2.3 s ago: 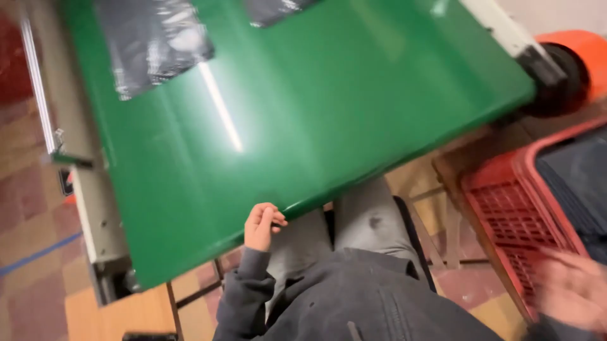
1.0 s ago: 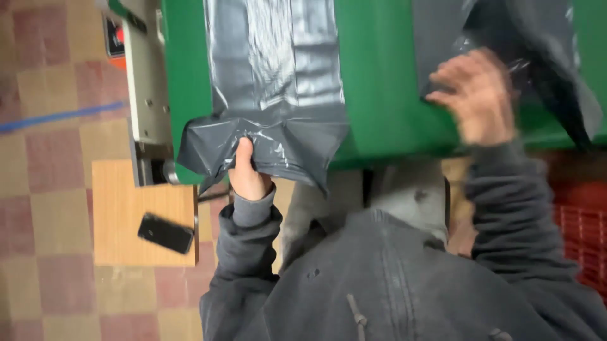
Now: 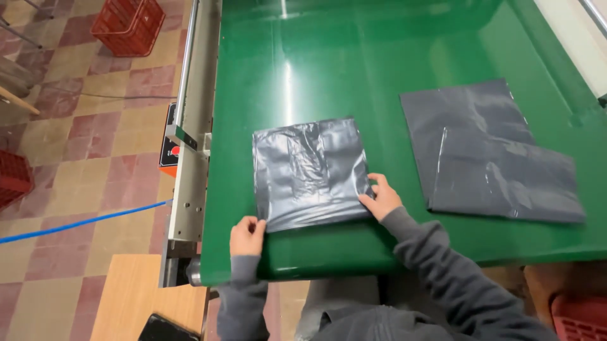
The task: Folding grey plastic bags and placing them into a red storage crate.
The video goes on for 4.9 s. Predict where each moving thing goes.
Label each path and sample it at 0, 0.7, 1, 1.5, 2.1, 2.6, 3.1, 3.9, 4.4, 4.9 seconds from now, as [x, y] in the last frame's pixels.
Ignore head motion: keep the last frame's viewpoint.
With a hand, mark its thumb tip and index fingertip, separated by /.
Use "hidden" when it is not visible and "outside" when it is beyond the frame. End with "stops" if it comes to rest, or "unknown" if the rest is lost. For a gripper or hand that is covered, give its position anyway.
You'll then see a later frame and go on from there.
grey plastic bag: [311, 174] [306, 177] [302, 179] [299, 197] [327, 219] [300, 231] [316, 240] stops
grey plastic bag: [484, 156] [484, 156] [484, 156] [484, 156] [484, 156] [484, 156] [481, 133] [520, 209] [462, 152] [468, 143]
left hand: [263, 224]/[259, 227] [313, 183]/[308, 176] [239, 150]/[277, 157] [262, 218]/[241, 192] [300, 217]/[310, 223] [275, 230]/[261, 241] [441, 189]/[429, 172] [460, 228]/[463, 218] [413, 159]/[395, 152] [406, 167]/[391, 144]
right hand: [361, 200]/[370, 179] [326, 145]/[330, 124] [332, 145]/[331, 136] [355, 216]/[340, 202] [333, 259]/[319, 255] [342, 230]/[335, 226] [578, 144]/[596, 153] [589, 300]/[583, 291] [518, 128]/[527, 121] [513, 102]/[529, 69]

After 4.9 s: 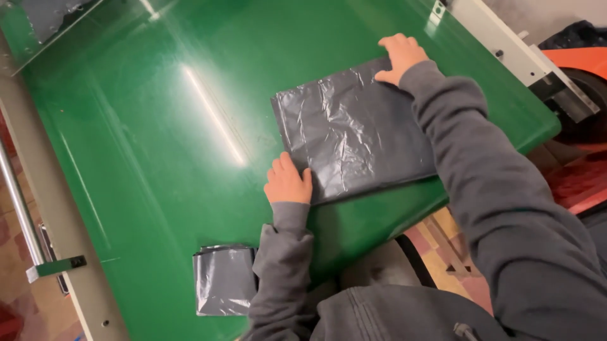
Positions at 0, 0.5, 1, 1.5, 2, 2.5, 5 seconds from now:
grey plastic bag: [353, 131] [358, 155] [344, 150] [366, 165] [375, 168] [287, 218] outside
left hand: [307, 172]/[284, 156] [309, 133]/[327, 132] [301, 163]/[268, 152] [358, 211]/[351, 203] [357, 157]/[336, 154] [260, 238]/[245, 230] unknown
right hand: [381, 77]/[382, 43] [377, 107]/[381, 96] [410, 147]/[397, 143] [349, 209]/[344, 196] [395, 177]/[394, 166] [316, 198]/[321, 180] outside

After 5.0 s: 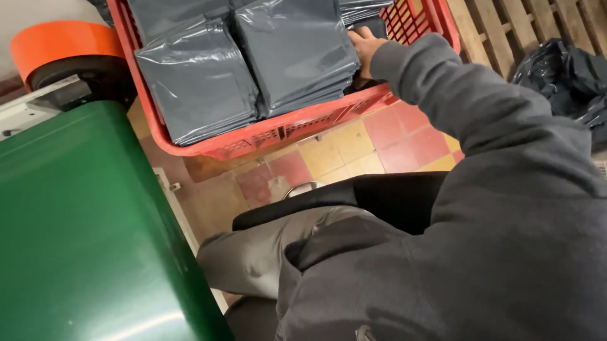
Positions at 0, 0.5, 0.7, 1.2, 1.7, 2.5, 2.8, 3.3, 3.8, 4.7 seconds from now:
right hand: [361, 83]/[336, 54] [358, 52]/[354, 42] unknown

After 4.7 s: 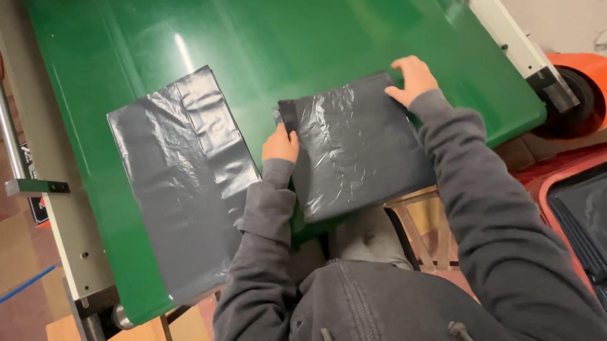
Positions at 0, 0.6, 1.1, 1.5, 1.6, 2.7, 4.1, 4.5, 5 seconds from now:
grey plastic bag: [353, 144] [336, 147] [346, 148] [357, 148] [359, 152] [394, 147] stops
grey plastic bag: [185, 180] [185, 180] [185, 180] [185, 180] [185, 180] [185, 180] [222, 174] [227, 174] [223, 163]
left hand: [292, 136]/[285, 134] [275, 132]/[311, 130] [277, 148]/[270, 140] [328, 200]/[326, 201] [339, 209]/[338, 207] [255, 271]/[246, 281] [119, 200]/[136, 185] [172, 183]/[159, 170] [208, 162]/[209, 154]
right hand: [390, 91]/[394, 69] [360, 92]/[359, 81] [411, 150]/[405, 150] [346, 202]/[332, 179] [346, 203]/[334, 183] [361, 232]/[361, 227] [287, 119]/[278, 126] [241, 114]/[237, 95] [234, 116]/[232, 103]

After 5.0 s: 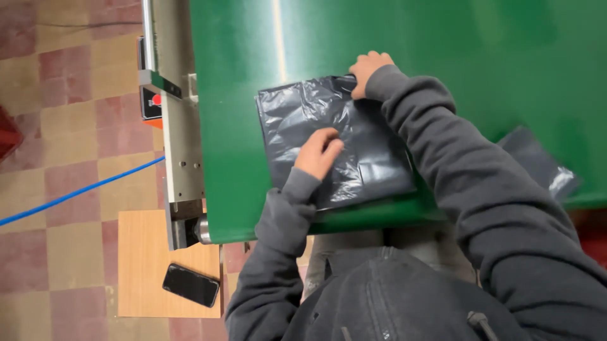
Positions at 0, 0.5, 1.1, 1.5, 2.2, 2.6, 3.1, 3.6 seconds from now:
grey plastic bag: [334, 142] [337, 153] [352, 166] [353, 158] outside [585, 191] outside outside
left hand: [335, 144]/[335, 135] [252, 160]/[256, 140] [330, 221]/[327, 217] [319, 156]/[305, 159] [533, 160]/[516, 149] [529, 156]/[512, 132] [589, 223]/[606, 209] outside
right hand: [358, 94]/[359, 78] [385, 150]/[378, 151] [340, 219]/[325, 208] [368, 153]/[363, 150] [593, 193]/outside [578, 188]/outside outside outside

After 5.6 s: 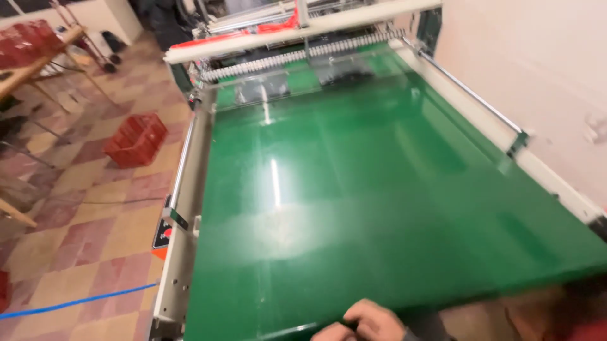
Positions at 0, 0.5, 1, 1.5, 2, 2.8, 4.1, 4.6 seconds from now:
grey plastic bag: [341, 69] [341, 69] [341, 69] [341, 69] [341, 69] [341, 69] [395, 226] [399, 226]
right hand: [357, 320]/[349, 316] [354, 282]/[348, 291] [355, 281]/[346, 282] [374, 262]/[354, 252] [451, 277]/[443, 275] [470, 254]/[466, 252] [429, 185]/[434, 172] [412, 181]/[413, 172]

